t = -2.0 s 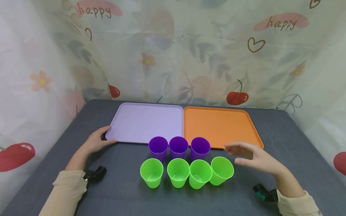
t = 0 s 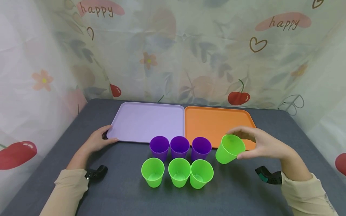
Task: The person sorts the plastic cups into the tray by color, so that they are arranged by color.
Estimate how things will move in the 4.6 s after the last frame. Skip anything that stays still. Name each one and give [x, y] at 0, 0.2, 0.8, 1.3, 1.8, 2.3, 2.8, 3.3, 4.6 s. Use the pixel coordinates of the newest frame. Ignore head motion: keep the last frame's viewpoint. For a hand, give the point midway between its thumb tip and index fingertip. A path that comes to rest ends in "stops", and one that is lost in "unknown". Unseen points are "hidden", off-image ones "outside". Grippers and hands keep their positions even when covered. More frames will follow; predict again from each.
green plastic cup: [230, 148] [229, 138] [206, 112] [181, 105] [161, 109] [141, 106] [132, 107] [128, 110] [128, 119]
right hand: [230, 144] [228, 135] [206, 106] [180, 101] [159, 104] [140, 102] [131, 103] [128, 105] [128, 114]

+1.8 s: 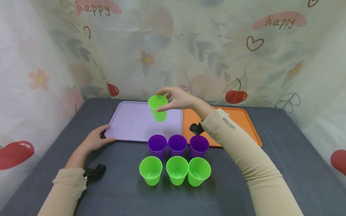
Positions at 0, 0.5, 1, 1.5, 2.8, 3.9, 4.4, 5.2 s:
green plastic cup: [158, 108] [139, 106] [129, 106] [126, 109] [126, 119] stops
right hand: [157, 103] [138, 101] [129, 102] [125, 105] [125, 113] [151, 101] [179, 135] [195, 167]

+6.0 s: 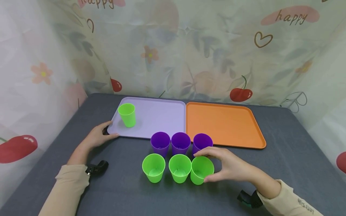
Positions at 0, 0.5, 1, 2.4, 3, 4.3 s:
green plastic cup: [202, 170] [205, 168] [207, 164] [197, 125] [178, 106] [150, 109]
right hand: [198, 165] [201, 163] [204, 159] [196, 120] [177, 100] [147, 102]

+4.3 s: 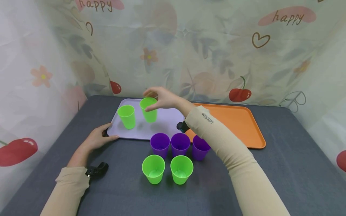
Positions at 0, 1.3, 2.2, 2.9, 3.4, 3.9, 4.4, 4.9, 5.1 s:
green plastic cup: [149, 110] [145, 116] stops
right hand: [146, 103] [141, 110] [140, 111] [141, 102] [150, 102] [172, 125] [183, 148] [184, 161] [183, 163]

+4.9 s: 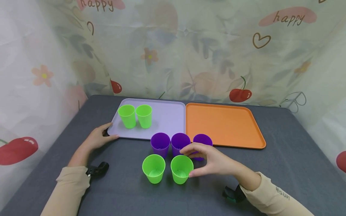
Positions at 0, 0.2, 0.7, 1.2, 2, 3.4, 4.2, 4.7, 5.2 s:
green plastic cup: [182, 169] [182, 169] [182, 169] [182, 168] [186, 153] [188, 112] [176, 103] [170, 106] [165, 111]
right hand: [185, 161] [184, 163] [182, 164] [183, 163] [189, 148] [190, 105] [177, 96] [170, 100] [164, 105]

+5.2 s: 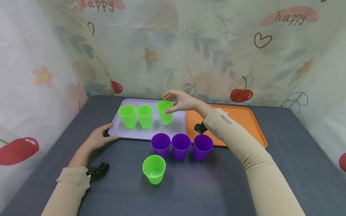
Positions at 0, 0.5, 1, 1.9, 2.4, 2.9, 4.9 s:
green plastic cup: [165, 112] [162, 116] stops
right hand: [164, 106] [161, 109] [160, 110] [166, 98] [171, 116] [168, 144] [155, 164]

